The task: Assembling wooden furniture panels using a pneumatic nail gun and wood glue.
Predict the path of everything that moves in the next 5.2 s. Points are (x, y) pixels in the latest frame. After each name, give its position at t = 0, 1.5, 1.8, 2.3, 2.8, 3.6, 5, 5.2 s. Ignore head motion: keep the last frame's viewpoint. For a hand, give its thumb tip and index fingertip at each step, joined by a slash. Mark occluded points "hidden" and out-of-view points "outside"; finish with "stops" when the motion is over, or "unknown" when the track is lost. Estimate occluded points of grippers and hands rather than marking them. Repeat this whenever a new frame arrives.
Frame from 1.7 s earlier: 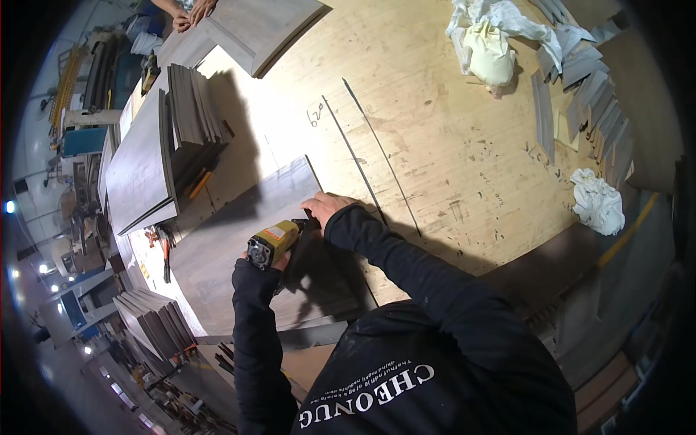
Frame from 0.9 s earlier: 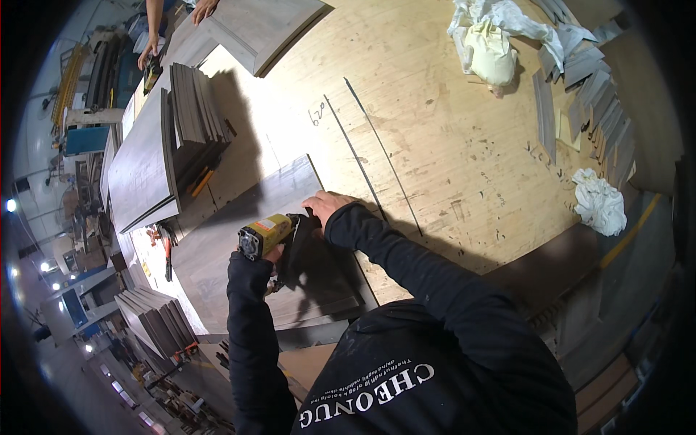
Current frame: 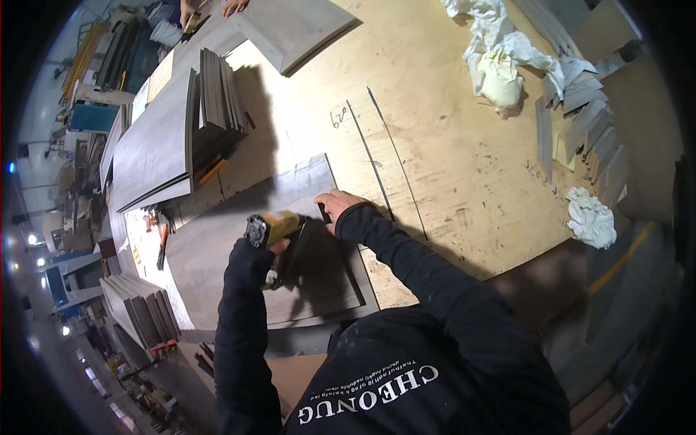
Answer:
yellow pneumatic nail gun: (274, 228) (240, 229) (214, 246) (219, 240) (189, 281) (202, 257) (179, 282) (179, 282)
framed grey wooden door panel: (266, 261) (266, 261) (266, 261) (266, 261) (266, 261) (266, 261) (265, 242) (272, 258)
left hand: (283, 242)/(274, 235) (242, 249)/(236, 237) (215, 261)/(210, 253) (219, 257)/(211, 251) (194, 289)/(192, 287) (202, 271)/(199, 266) (184, 284)/(185, 285) (177, 295)/(178, 292)
right hand: (328, 220)/(321, 200) (334, 208)/(338, 201) (335, 206)/(339, 199) (336, 205)/(340, 198) (345, 202)/(348, 196) (351, 198)/(354, 192) (438, 137)/(444, 128) (481, 137)/(490, 134)

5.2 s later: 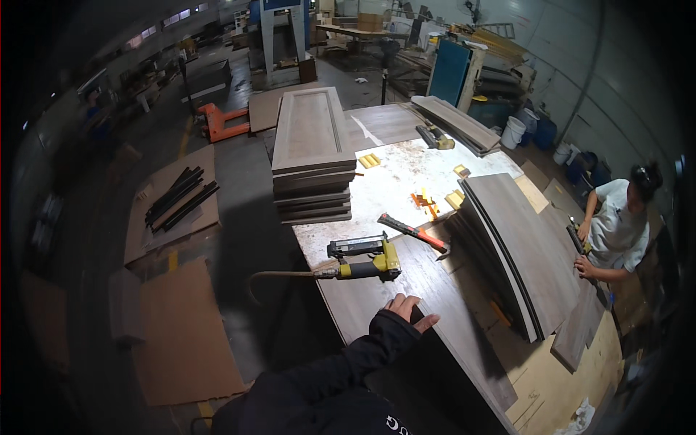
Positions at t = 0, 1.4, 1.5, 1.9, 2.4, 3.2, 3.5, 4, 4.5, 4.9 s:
framed grey wooden door panel: (440, 381) (417, 401) (391, 394) (438, 377) (418, 392) (413, 382) (411, 381) (395, 357) (425, 303) (550, 336)
left hand: (436, 317)/(416, 298) (355, 267)/(370, 270) (336, 253)/(339, 250) (379, 285)/(398, 265) (373, 238)/(368, 247) (360, 235)/(358, 247) (364, 238)/(363, 228) (294, 223)/(314, 228) (401, 202)/(407, 180) (599, 326)/(618, 269)
right hand: outside outside outside outside outside outside (504, 432)/outside (475, 425)/(481, 424) (459, 408)/(465, 408) (479, 417)/(499, 417)

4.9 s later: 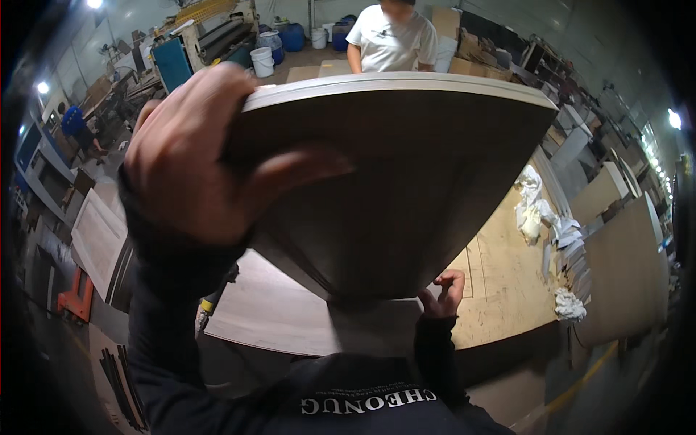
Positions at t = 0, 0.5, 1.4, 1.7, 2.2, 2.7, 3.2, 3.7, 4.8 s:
framed grey wooden door panel: (375, 185) (420, 217) (393, 204) (416, 204) (374, 224) (456, 208) (388, 290) (377, 310) (350, 282)
left hand: (321, 158)/(252, 96) (450, 213)/(384, 110) (420, 159)/(342, 98) (444, 158)/(366, 94) (335, 150)/(294, 87) (280, 291)/(272, 277) (298, 296)/(277, 272) (279, 325)/(270, 313) (187, 245)/(190, 253)
right hand: (415, 289)/(434, 271) (385, 289)/(403, 270) (379, 279)/(394, 263) (392, 269)/(403, 250) (494, 156)/(499, 140) (582, 217)/(570, 197) (507, 299)/(504, 295) (475, 315)/(479, 316) (465, 270)/(472, 266)

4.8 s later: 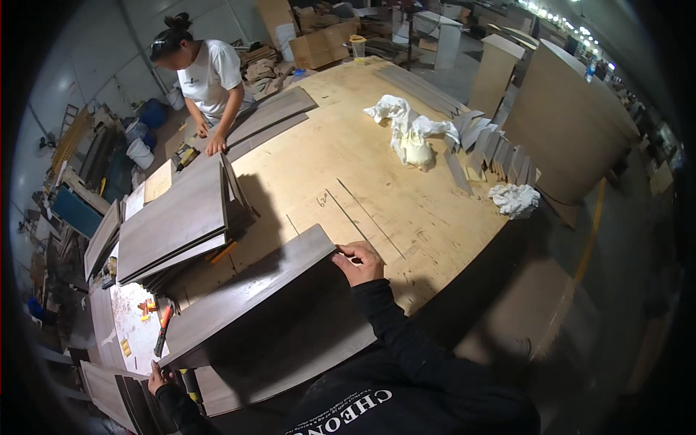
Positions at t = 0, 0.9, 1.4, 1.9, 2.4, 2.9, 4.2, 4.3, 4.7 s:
framed grey wooden door panel: (261, 321) (267, 353) (158, 405) (111, 409) (104, 399) (100, 392) stops
flat grey wooden panel: (174, 221) (174, 221) (174, 221) (174, 221) (174, 221) (174, 221) (261, 312) (265, 312) (253, 319)
left hand: (149, 363)/(156, 366) (210, 393)/(213, 394) (164, 429)/(160, 426) (104, 410)/(107, 418) (132, 409)/(129, 418) outside (217, 384)/(205, 378) (226, 385)/(210, 378) (260, 365)/(236, 355)
right hand: (337, 257)/(342, 247) (378, 272)/(366, 272) (253, 288)/(234, 269) (125, 338)/(120, 333) (122, 364)/(121, 359) (159, 276)/(149, 244) (319, 340)/(310, 315) (336, 322)/(338, 292) (355, 330)/(366, 298)

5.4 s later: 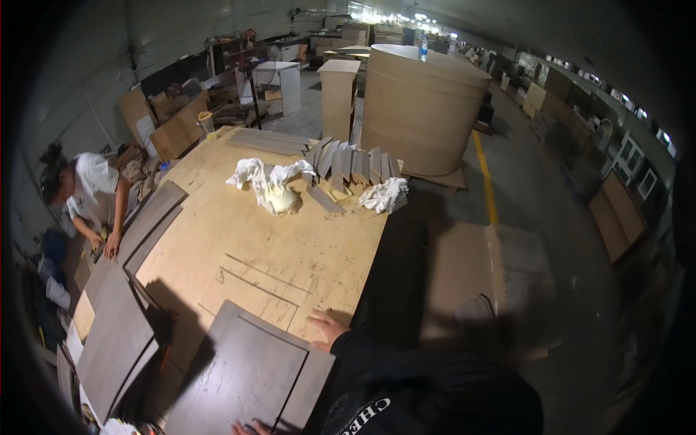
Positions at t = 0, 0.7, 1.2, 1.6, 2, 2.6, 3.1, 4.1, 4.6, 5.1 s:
flat grey wooden panel: (239, 375) (251, 329) (267, 278) (267, 278) hidden hidden hidden hidden hidden hidden
pair of short mitered wooden strips: hidden (339, 163) (319, 194) (287, 286) (279, 280) hidden hidden hidden hidden hidden
bundle of long mitered wooden strips: hidden (480, 338) (480, 338) (480, 338) (480, 338) (480, 338) (480, 338) (484, 341) (472, 352) (473, 354)
left hand: (247, 425)/(235, 425) (343, 187)/(331, 171) (321, 211)/(321, 206) (309, 292)/(293, 297) (288, 304)/(268, 294) (417, 328)/(415, 316) (451, 384)/(448, 377) (476, 366)/(466, 366) (461, 377)/(457, 379) (468, 374)/(462, 378)
right hand: (313, 343)/(307, 318) (386, 244)/(383, 240) (368, 225)/(363, 220) (304, 266)/(299, 254) (297, 279)/(296, 256) (465, 389)/(467, 392) (482, 391)/(484, 393) (506, 380)/(497, 384) (494, 386)/(482, 388) (492, 382)/(482, 382)

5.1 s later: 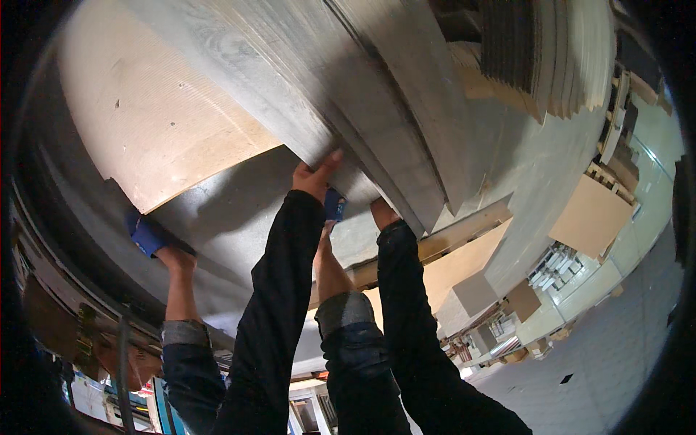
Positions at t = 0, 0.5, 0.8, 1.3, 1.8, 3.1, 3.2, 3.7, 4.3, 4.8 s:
bundle of long mitered wooden strips: (321, 98) (319, 99) (323, 106) (275, 89) (290, 46) (257, 56) (240, 55) (206, 59) (232, 60) (222, 57)
left hand: (334, 156)/(327, 152) (328, 154)/(322, 151) (320, 163)/(312, 156) (268, 178)/(257, 171) (274, 184)/(262, 178) (277, 188)/(260, 178) (259, 193)/(242, 183) (271, 215)/(212, 164) (226, 213)/(193, 186) (221, 214)/(189, 200)
right hand: (429, 167)/(398, 150) (441, 163)/(413, 141) (461, 173)/(435, 150) (410, 186)/(395, 172) (445, 185)/(438, 170) (393, 133)/(374, 124) (399, 106)/(377, 103) (351, 149)/(358, 131) (266, 203)/(323, 149) (254, 205)/(315, 158)

